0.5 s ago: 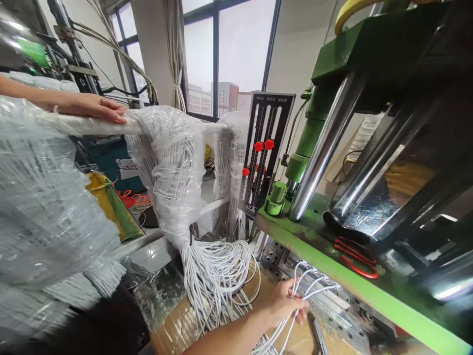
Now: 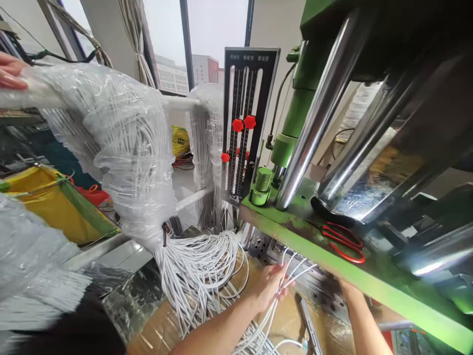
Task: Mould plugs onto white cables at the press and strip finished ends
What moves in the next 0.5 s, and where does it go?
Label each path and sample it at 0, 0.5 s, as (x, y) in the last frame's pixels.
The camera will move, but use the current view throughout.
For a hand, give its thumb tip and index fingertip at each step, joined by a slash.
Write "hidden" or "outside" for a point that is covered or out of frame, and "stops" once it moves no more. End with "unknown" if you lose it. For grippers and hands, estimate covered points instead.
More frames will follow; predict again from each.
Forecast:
small bunch of white cables: (287, 276) (278, 266)

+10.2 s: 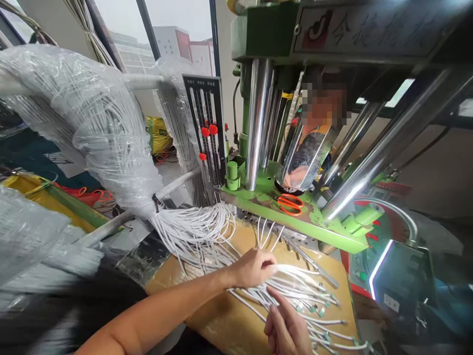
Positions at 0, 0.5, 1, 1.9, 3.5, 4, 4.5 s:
long metal fixture bar: (314, 264) (314, 264) (314, 264) (287, 280) (290, 286) stops
small bunch of white cables: (275, 269) (273, 326) (265, 315) (268, 326) hidden (261, 296) (268, 309)
left hand: (276, 274)/(276, 276) outside (284, 317)/(277, 324) (269, 330)/(290, 330) unknown
right hand: (273, 302)/(263, 297) (285, 311)/(282, 322) (294, 301)/(283, 286) (291, 313)/(291, 292) (285, 313)/(292, 293) stops

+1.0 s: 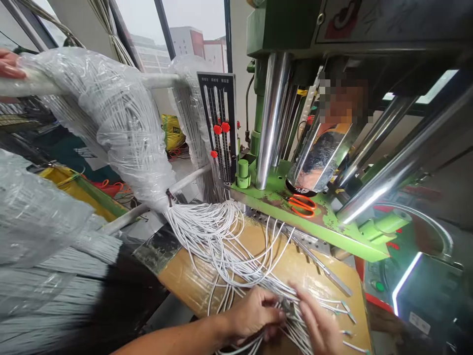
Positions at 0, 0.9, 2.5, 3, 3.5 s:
long metal fixture bar: (323, 266) (296, 279) (299, 286) stops
small bunch of white cables: (272, 312) (274, 323) hidden (268, 293) (275, 305)
left hand: (293, 316)/(284, 322) (275, 326)/(297, 329) unknown
right hand: (303, 301)/(291, 285) (299, 312)/(298, 291) (292, 312)/(300, 292) stops

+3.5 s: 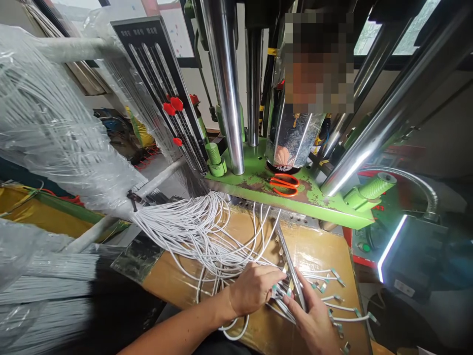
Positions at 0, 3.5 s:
small bunch of white cables: (268, 289) (269, 254)
left hand: (269, 284)/(286, 282) (281, 252)/(283, 254)
right hand: (287, 292)/(294, 273) (298, 294)/(301, 274)

